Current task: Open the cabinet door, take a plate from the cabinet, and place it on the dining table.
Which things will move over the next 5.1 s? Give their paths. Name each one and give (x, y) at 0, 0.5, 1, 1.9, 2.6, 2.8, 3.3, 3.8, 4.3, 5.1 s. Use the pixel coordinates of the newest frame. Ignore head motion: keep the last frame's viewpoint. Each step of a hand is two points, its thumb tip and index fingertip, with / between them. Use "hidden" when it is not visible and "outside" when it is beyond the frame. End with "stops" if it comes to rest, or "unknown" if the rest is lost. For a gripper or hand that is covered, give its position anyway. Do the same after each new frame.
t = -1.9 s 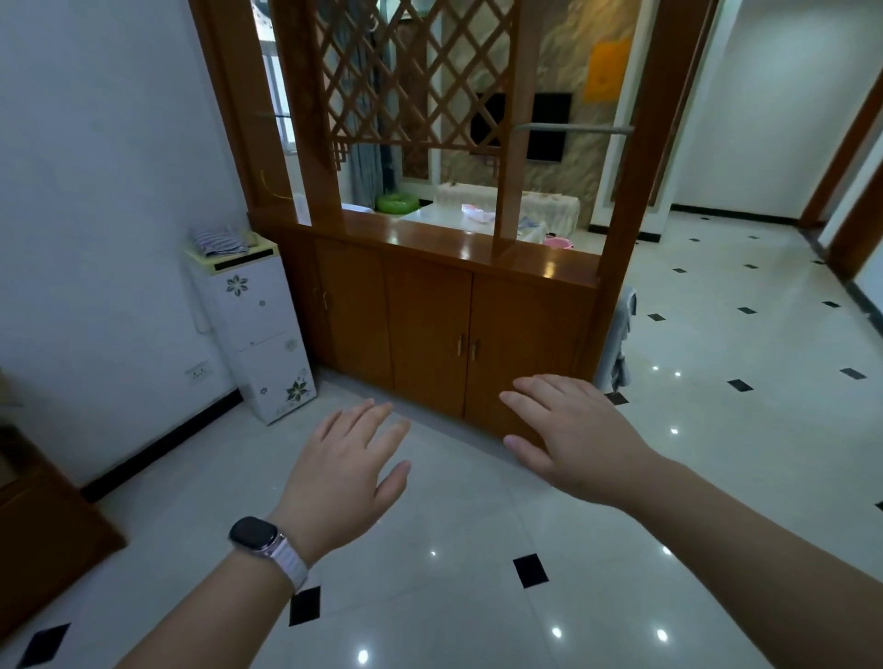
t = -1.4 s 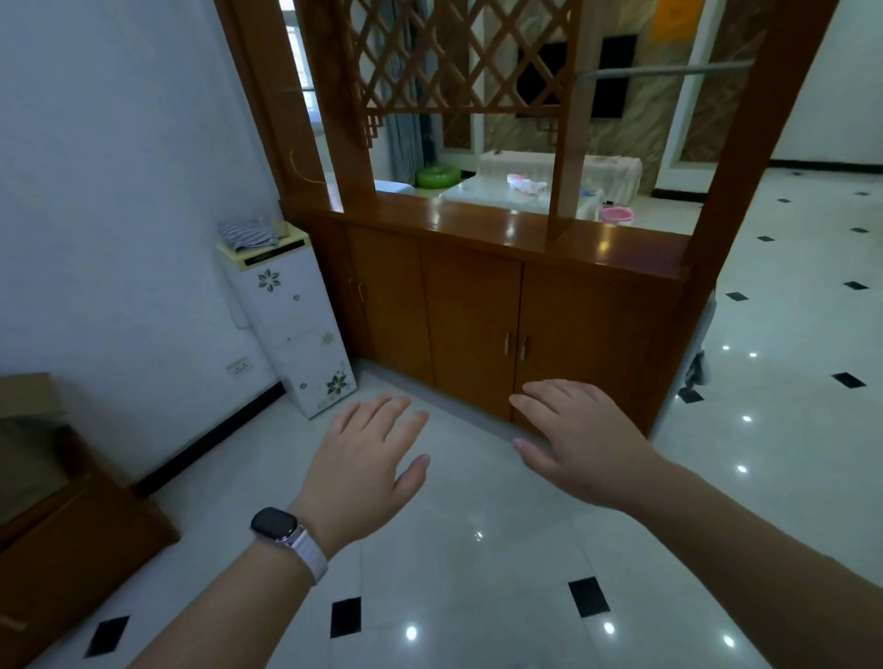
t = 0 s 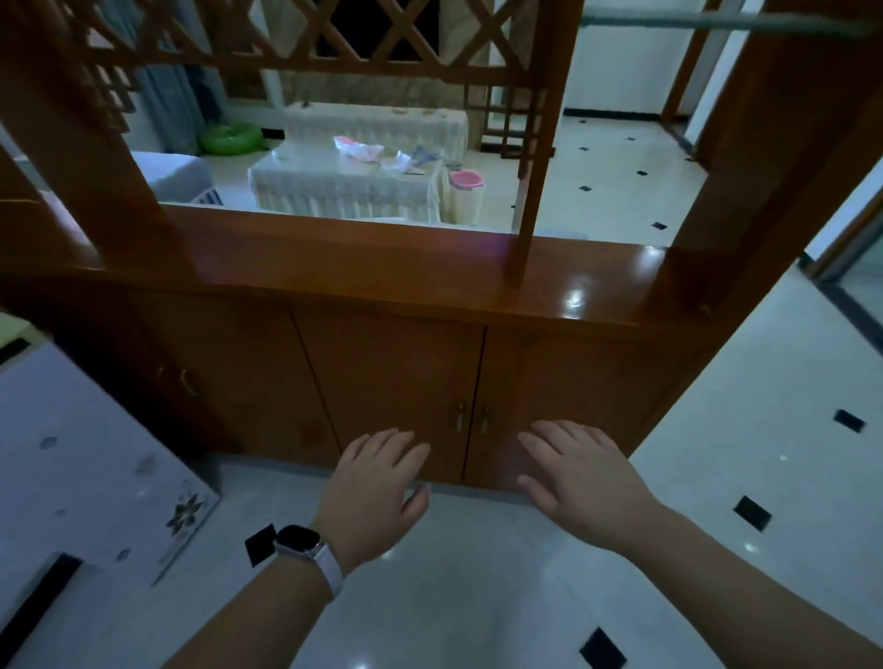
wooden cabinet door: (395, 393) (395, 393) (395, 393) (393, 392) (374, 412) (355, 418) (311, 443) (287, 448) (256, 416) (256, 416)
wooden cabinet door: (573, 400) (573, 400) (573, 400) (565, 400) (587, 446) (598, 460) (608, 486) (639, 503) (644, 491) (644, 491)
left hand: (423, 488)/(421, 455) (444, 424)/(442, 411) (456, 407)/(452, 403) (466, 418)/(465, 414) (443, 483)/(436, 480) (431, 502)/(419, 503) (380, 536)/(371, 528) (335, 552)/(313, 537) (372, 589)/(359, 562) (358, 530)/(359, 501)
right hand: (524, 478)/(527, 447) (506, 427)/(512, 419) (495, 406)/(503, 402) (484, 423)/(482, 422) (493, 497)/(505, 492) (503, 514)/(517, 510) (535, 546)/(552, 547) (597, 595)/(614, 606) (563, 614)/(578, 604) (441, 494)/(455, 473)

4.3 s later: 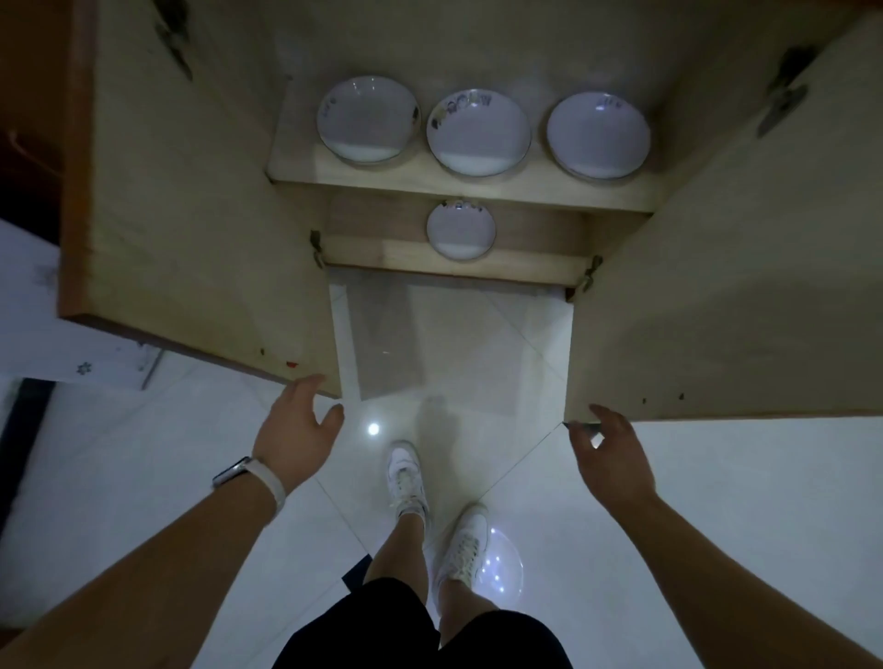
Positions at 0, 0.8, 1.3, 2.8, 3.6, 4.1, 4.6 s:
white plate with cartoon print: (368, 119) (368, 119) (368, 119) (368, 119) (364, 129) (375, 163) (433, 170)
left hand: (338, 408)/(320, 379) (306, 346)/(304, 310) (271, 306)/(271, 290) (336, 146)/(336, 137) (332, 163)/(318, 139) (314, 172)/(324, 138) (348, 172)/(367, 122)
right hand: (573, 423)/(589, 409) (417, 295)/(439, 266) (389, 273)/(407, 252) (392, 147)/(396, 147) (398, 170)/(394, 150) (425, 200)/(417, 175) (497, 235)/(493, 193)

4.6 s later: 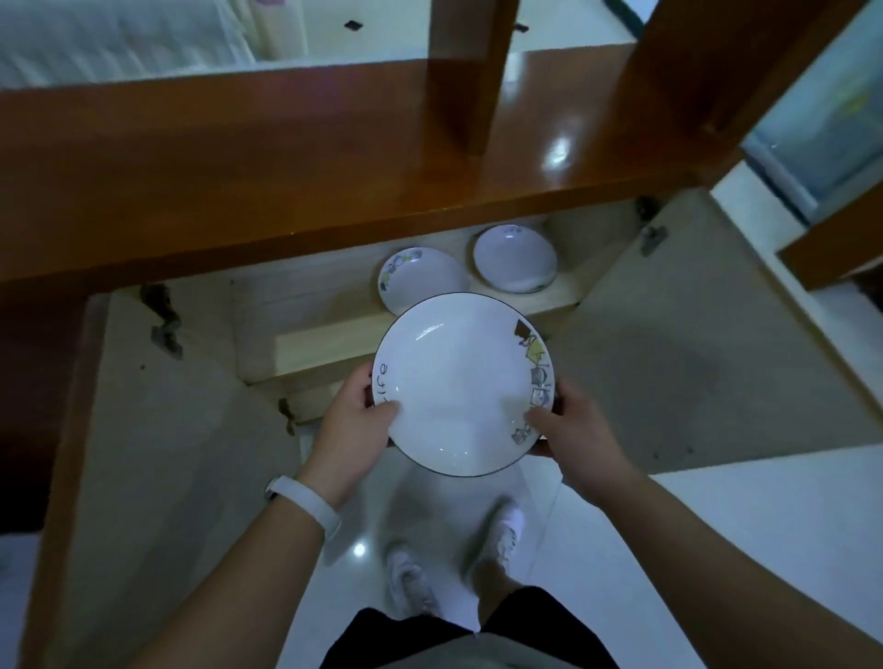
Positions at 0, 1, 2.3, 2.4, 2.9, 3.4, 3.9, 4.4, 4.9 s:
white plate with cartoon print: (462, 383) outside hidden hidden hidden hidden hidden hidden hidden
left hand: (394, 409)/(401, 367) outside outside outside unknown
right hand: (532, 419)/(518, 389) outside unknown

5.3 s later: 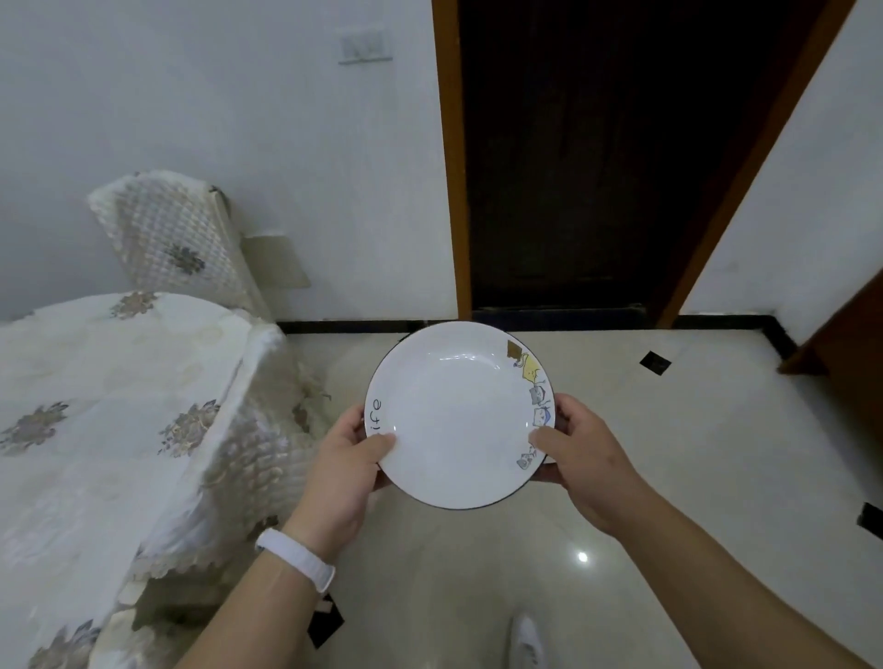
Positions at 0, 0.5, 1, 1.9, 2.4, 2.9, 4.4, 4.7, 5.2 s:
white plate with cartoon print: (459, 415) (470, 321) (431, 246) (325, 203) (289, 194) (236, 216) (94, 329) (102, 342) (105, 346)
left hand: (393, 440)/(398, 407) (419, 332)/(426, 302) (386, 251)/(389, 228) (299, 204)/(289, 185) (273, 194)/(259, 178) (222, 218)/(204, 210) (97, 321)/(65, 323) (106, 329)/(77, 336) (103, 331)/(84, 338)
right hand: (537, 437)/(519, 408) (533, 325)/(517, 303) (472, 240)/(458, 222) (358, 180)/(342, 171) (320, 163)/(304, 157) (262, 180)/(244, 176) (87, 288)/(70, 296) (89, 302)/(75, 313) (89, 308)/(79, 320)

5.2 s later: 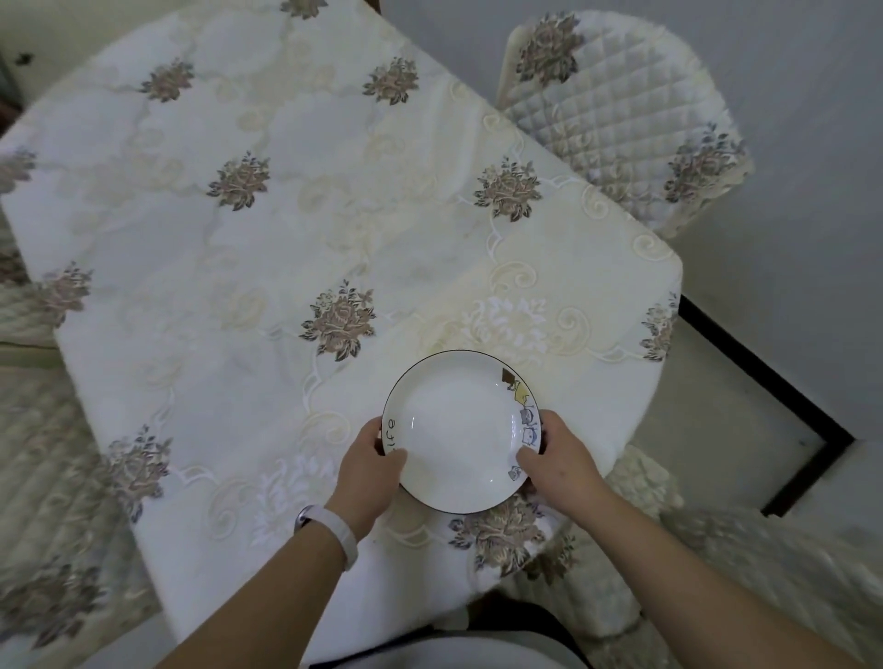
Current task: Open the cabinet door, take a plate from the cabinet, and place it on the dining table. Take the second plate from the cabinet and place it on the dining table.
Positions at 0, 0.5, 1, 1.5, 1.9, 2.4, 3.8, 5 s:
left hand: (400, 455)/(403, 424) (338, 453)/(333, 420) (77, 613)/(69, 557) outside outside outside outside outside
right hand: (524, 452)/(520, 423) (498, 403)/(504, 372) (187, 544)/(212, 483) outside outside outside outside outside

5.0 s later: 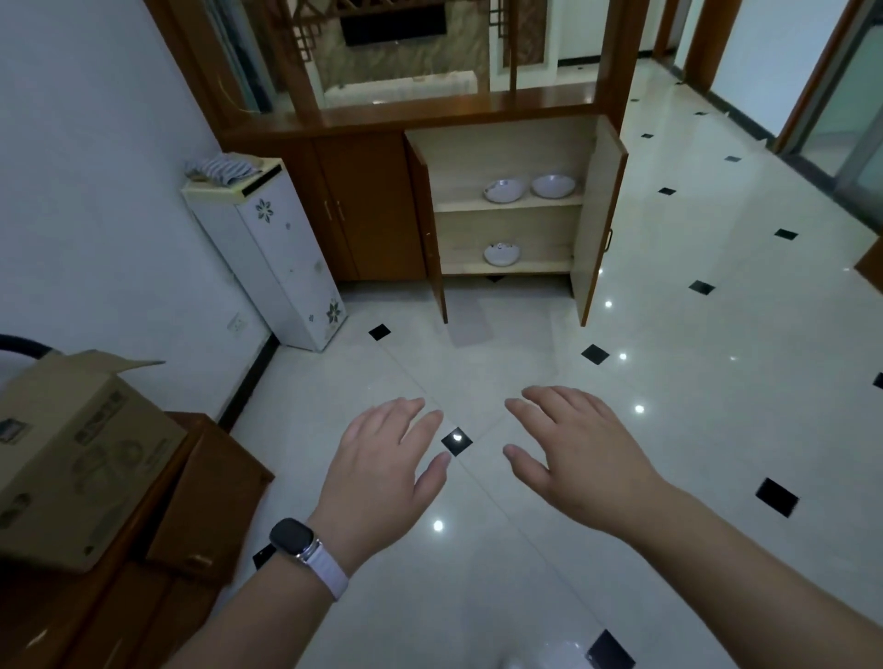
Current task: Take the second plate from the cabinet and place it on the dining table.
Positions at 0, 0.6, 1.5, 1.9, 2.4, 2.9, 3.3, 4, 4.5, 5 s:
left hand: (438, 455)/(431, 419) (425, 294)/(423, 282) (452, 200)/(450, 198) (500, 167)/(498, 165) (513, 149)/(510, 146) (503, 140)/(502, 140) (489, 134)/(489, 136) (490, 147)/(488, 151) (494, 187)/(490, 193) (490, 192)/(489, 192)
right hand: (515, 449)/(519, 415) (475, 292)/(486, 282) (489, 198)/(500, 201) (533, 158)/(539, 160) (548, 145)/(554, 147) (529, 135)/(535, 140) (511, 132)/(519, 138) (512, 148)/(517, 150) (517, 181)/(522, 184) (518, 192)/(519, 191)

